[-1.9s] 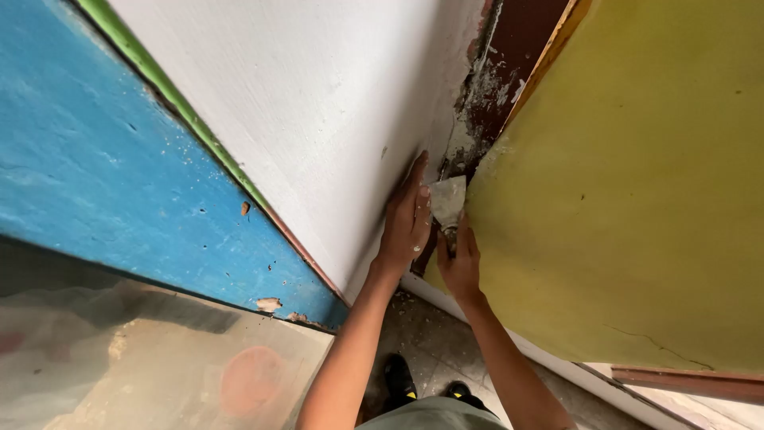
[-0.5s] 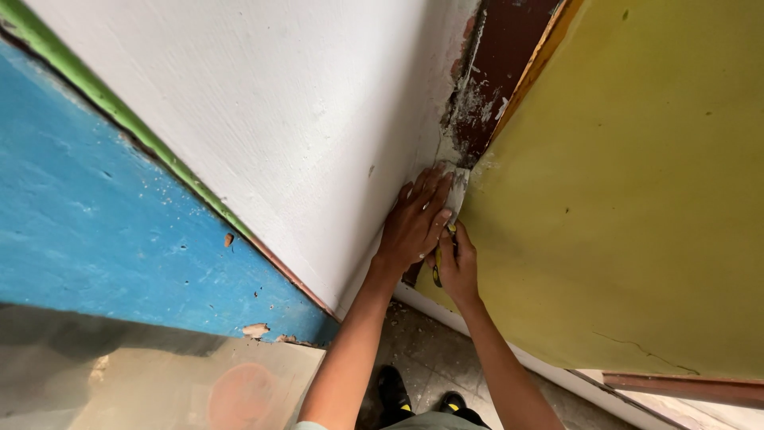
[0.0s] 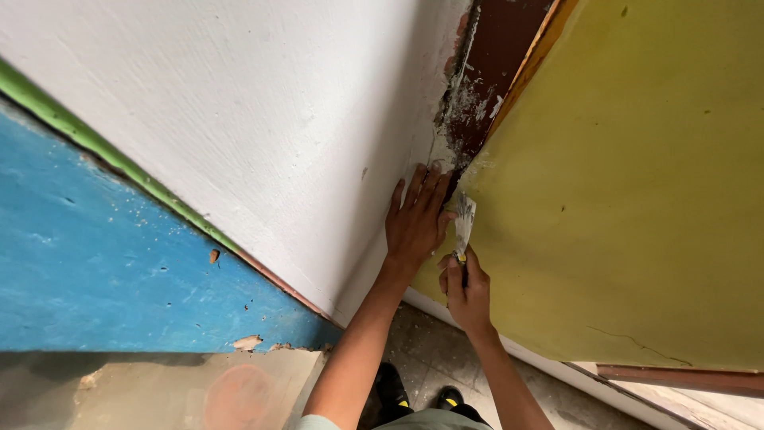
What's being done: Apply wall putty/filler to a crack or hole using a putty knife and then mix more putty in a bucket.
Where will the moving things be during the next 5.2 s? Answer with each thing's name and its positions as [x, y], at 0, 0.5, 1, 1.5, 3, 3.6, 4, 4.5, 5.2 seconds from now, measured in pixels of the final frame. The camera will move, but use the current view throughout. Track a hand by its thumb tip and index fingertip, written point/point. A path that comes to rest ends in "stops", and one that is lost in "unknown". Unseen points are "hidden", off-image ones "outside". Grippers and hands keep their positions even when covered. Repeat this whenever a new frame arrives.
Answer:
putty knife with yellow-black handle: [462, 239] [463, 246] [433, 218] [436, 183] [427, 194] [429, 191] [427, 219] [432, 195] [427, 215]
left hand: [455, 209]/[443, 172] [456, 218]/[444, 183] [423, 211]/[414, 178] [438, 195]/[429, 156] [426, 191]/[419, 152] [425, 195]/[419, 151] [419, 196]/[417, 151] stops
right hand: [452, 259]/[451, 239] [453, 267]/[459, 239] [427, 236]/[438, 214] [404, 199]/[408, 186] [406, 216]/[413, 204] [411, 214]/[417, 212] [420, 229]/[420, 232] [420, 209]/[421, 208] [419, 225]/[420, 225]

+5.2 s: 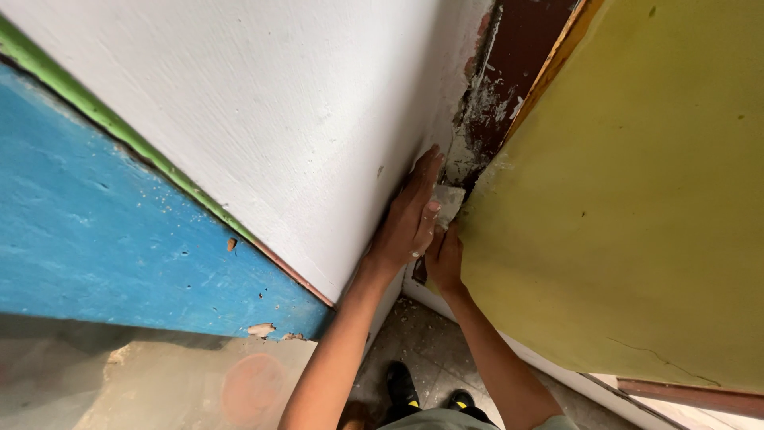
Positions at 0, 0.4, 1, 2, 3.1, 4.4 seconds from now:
putty knife with yellow-black handle: [445, 217] [450, 183] [448, 207] [456, 180] [441, 146] [435, 163]
left hand: [435, 201]/[438, 152] [430, 203]/[434, 152] [429, 200]/[432, 150] [408, 204]/[416, 155] [407, 196]/[406, 159] [390, 194]/[395, 156]
right hand: [436, 227]/[438, 227] [431, 198]/[438, 195] [441, 216]/[442, 218] [494, 187]/[497, 177] [474, 126]/[461, 114] [470, 154]/[472, 152]

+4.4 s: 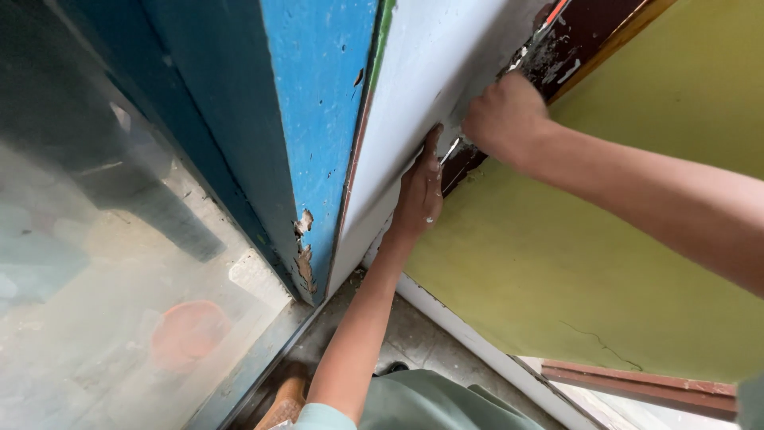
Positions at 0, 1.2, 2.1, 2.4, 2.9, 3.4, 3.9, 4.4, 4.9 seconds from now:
putty knife with yellow-black handle: [474, 141] [464, 145] [540, 135] [491, 169] [484, 162] [487, 184] [473, 175] [475, 199] [464, 170]
left hand: [435, 156]/[437, 125] [433, 168]/[432, 136] [431, 176]/[435, 148] [434, 181]/[438, 152] [443, 190]/[447, 162] [445, 186]/[446, 160] [447, 186]/[448, 154] [449, 183]/[451, 153] [459, 189]/[456, 152]
right hand: [512, 139]/[513, 138] [486, 137]/[487, 134] [566, 156]/[591, 153] [493, 197]/[504, 187] [488, 180]/[494, 176] [484, 200]/[494, 201] [469, 190]/[480, 194] [469, 215]/[475, 214] [455, 182]/[451, 186]

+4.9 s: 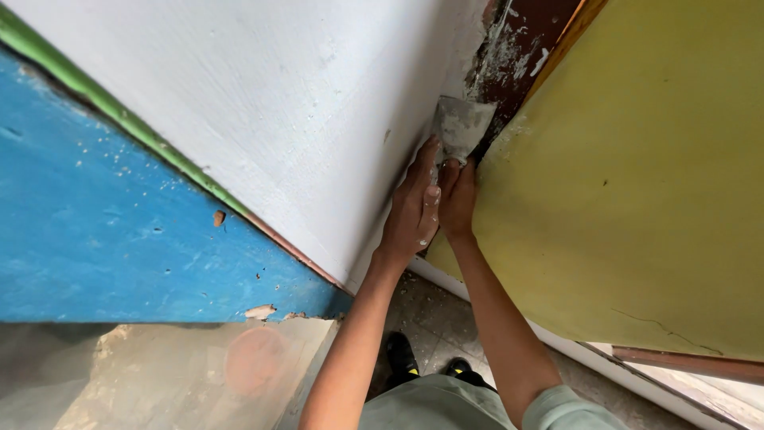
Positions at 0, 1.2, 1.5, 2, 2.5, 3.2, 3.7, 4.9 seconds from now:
putty knife with yellow-black handle: [457, 146] [443, 184] [440, 202] [448, 187] [446, 191] [441, 178] [442, 192] [450, 174]
left hand: [434, 187]/[432, 139] [436, 190]/[433, 144] [434, 185]/[433, 143] [436, 185]/[434, 145] [438, 187]/[436, 145] [431, 196]/[431, 157] [434, 195]/[434, 156] [447, 192]/[445, 153]
right hand: [450, 161]/[449, 165] [433, 196]/[433, 197] [436, 212]/[436, 212] [445, 199]/[444, 200] [441, 202]/[440, 205] [438, 184]/[433, 193] [440, 200]/[435, 212] [435, 198]/[441, 193]

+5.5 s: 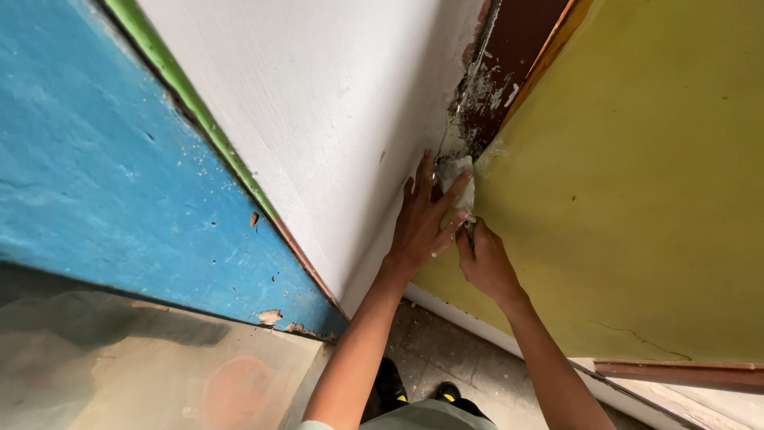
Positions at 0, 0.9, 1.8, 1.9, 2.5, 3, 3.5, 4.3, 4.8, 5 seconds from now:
putty knife with yellow-black handle: [467, 210] [483, 215] [486, 237] [477, 218] [436, 191] [446, 178] [436, 213] [441, 178] [429, 209] [439, 194]
left hand: [467, 212]/[467, 173] [465, 183]/[460, 149] [453, 190]/[446, 150] [450, 189]/[443, 150] [377, 212]/[379, 177] [341, 237]/[347, 204] [422, 203]/[424, 169] [427, 208]/[426, 175] [425, 211]/[423, 179] [420, 212]/[419, 180]
right hand: [457, 230]/[461, 236] [483, 235]/[498, 248] [487, 255]/[501, 269] [477, 237]/[489, 256] [425, 205]/[422, 211] [441, 193]/[433, 208] [429, 224]/[422, 235] [440, 189]/[426, 206] [426, 220]/[416, 231] [436, 209]/[426, 223]

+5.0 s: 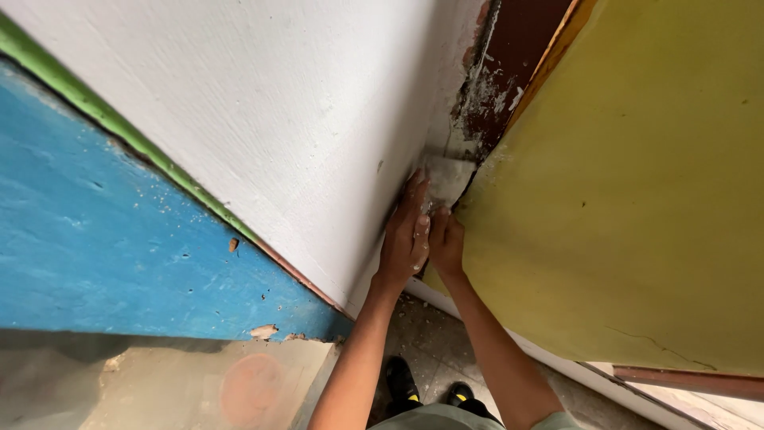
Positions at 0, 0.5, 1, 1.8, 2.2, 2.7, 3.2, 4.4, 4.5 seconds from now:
putty knife with yellow-black handle: [444, 195] [442, 182] [448, 234] [470, 222] [471, 215] [477, 211] [486, 204] [492, 201] [495, 209]
left hand: [421, 217]/[422, 182] [408, 219]/[410, 186] [404, 238]/[406, 203] [459, 243]/[461, 212] [455, 228]/[460, 202] [448, 221]/[450, 191] [453, 211]/[452, 179] [458, 194]/[450, 152] [452, 195]/[448, 152]
right hand: [441, 210]/[431, 225] [440, 193]/[430, 211] [451, 262]/[461, 242] [470, 255]/[490, 238] [472, 246]/[492, 230] [479, 240]/[499, 222] [488, 240]/[511, 214] [501, 235]/[520, 218] [503, 244]/[521, 227]

